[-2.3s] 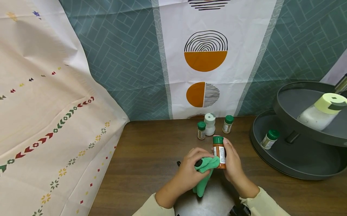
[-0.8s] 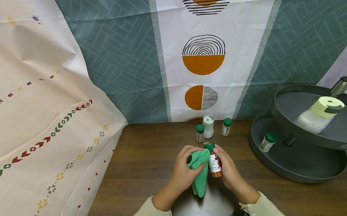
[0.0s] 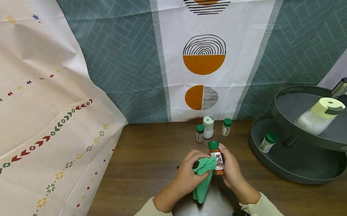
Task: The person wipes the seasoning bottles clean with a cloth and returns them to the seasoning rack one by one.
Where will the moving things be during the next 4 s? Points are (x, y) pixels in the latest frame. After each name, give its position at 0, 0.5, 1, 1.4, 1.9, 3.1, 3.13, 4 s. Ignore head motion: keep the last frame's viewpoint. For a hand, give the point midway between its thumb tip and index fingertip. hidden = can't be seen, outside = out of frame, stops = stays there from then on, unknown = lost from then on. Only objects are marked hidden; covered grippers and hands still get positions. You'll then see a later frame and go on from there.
green cleaning cloth: (203, 177) (198, 169) (204, 180) (197, 169) (204, 181) (204, 182) (204, 182) (200, 175)
left hand: (210, 165) (201, 154) (212, 168) (201, 154) (212, 169) (212, 170) (212, 169) (205, 160)
right hand: (215, 145) (207, 150) (218, 144) (206, 151) (218, 144) (215, 142) (216, 143) (208, 145)

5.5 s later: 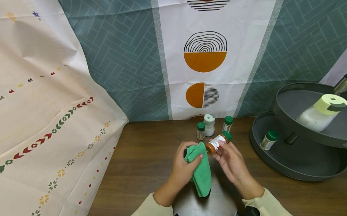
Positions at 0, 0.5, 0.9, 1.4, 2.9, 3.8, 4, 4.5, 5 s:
green cleaning cloth: (201, 169) (202, 174) (200, 169) (201, 172) (201, 176) (196, 167) (193, 166) (187, 170) (186, 169)
green-capped bottle of red seasoning: (218, 143) (219, 141) (217, 142) (219, 141) (218, 141) (228, 139) (236, 137) (260, 140) (280, 147)
left hand: (200, 150) (205, 155) (201, 151) (204, 153) (205, 156) (194, 146) (191, 146) (184, 151) (181, 151)
right hand: (217, 139) (218, 137) (216, 139) (219, 138) (218, 139) (227, 135) (234, 135) (257, 140) (277, 146)

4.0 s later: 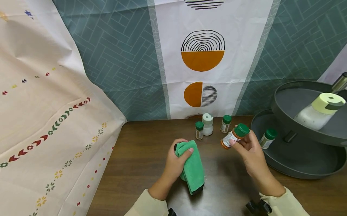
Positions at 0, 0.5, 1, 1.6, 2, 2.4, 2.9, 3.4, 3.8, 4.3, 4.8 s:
green cleaning cloth: (191, 166) (186, 170) stops
green-capped bottle of red seasoning: (234, 136) (258, 139) (278, 146) (284, 151) (281, 151) (273, 145) (268, 140) stops
left hand: (189, 146) (182, 150) stops
right hand: (232, 134) (255, 139) (276, 144) (285, 151) (280, 151) (274, 146) (276, 140) (239, 135) (230, 127) (227, 124) (224, 124)

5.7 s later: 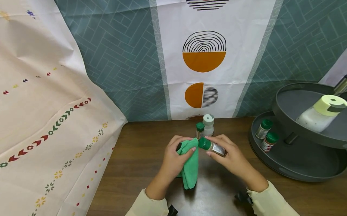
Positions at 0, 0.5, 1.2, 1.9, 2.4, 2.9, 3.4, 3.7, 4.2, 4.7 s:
green cleaning cloth: (189, 163) (190, 169) (189, 167) (191, 170) (188, 167) (191, 170) (187, 164) (189, 161) (196, 166) (203, 172)
green-capped bottle of beige seasoning: (213, 147) (212, 147) (211, 151) (212, 149) (212, 149) (212, 148) (211, 151) (207, 158) (210, 157) (214, 149)
left hand: (194, 143) (199, 151) (194, 146) (198, 150) (195, 147) (198, 150) (193, 145) (193, 145) (201, 154) (207, 155)
right hand: (206, 145) (205, 147) (204, 151) (205, 150) (206, 150) (206, 149) (204, 151) (202, 152) (206, 148) (213, 139)

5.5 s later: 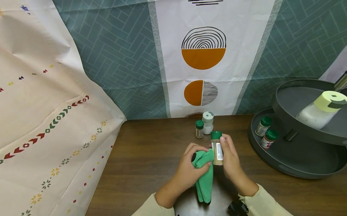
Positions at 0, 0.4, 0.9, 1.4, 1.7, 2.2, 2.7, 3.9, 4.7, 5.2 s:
green cleaning cloth: (204, 175) (201, 170) (200, 170) (203, 176) (196, 168) (203, 174) (200, 171) (198, 168) (203, 177) (197, 166)
green-capped bottle of beige seasoning: (217, 148) (212, 152) (212, 155) (217, 151) (209, 155) (216, 152) (211, 155) (210, 155) (217, 151) (209, 157)
left hand: (208, 157) (202, 150) (203, 151) (208, 156) (199, 148) (206, 155) (202, 150) (199, 148) (209, 157) (198, 147)
right hand: (217, 138) (209, 141) (209, 144) (216, 140) (207, 145) (213, 142) (209, 142) (206, 144) (216, 138) (205, 147)

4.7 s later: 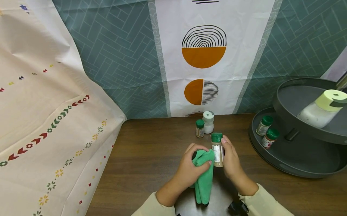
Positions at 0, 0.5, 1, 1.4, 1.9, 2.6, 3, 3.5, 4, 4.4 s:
green cleaning cloth: (204, 176) (198, 165) (206, 177) (209, 181) (204, 170) (201, 168) (203, 173) (201, 169) (202, 172) (203, 175)
green-capped bottle of beige seasoning: (217, 150) (210, 156) (220, 149) (225, 144) (217, 141) (218, 138) (217, 139) (216, 139) (218, 138) (216, 139)
left hand: (209, 156) (199, 146) (213, 160) (217, 165) (206, 151) (203, 149) (208, 153) (204, 149) (206, 152) (209, 155)
right hand: (216, 137) (206, 146) (216, 136) (222, 131) (214, 135) stops

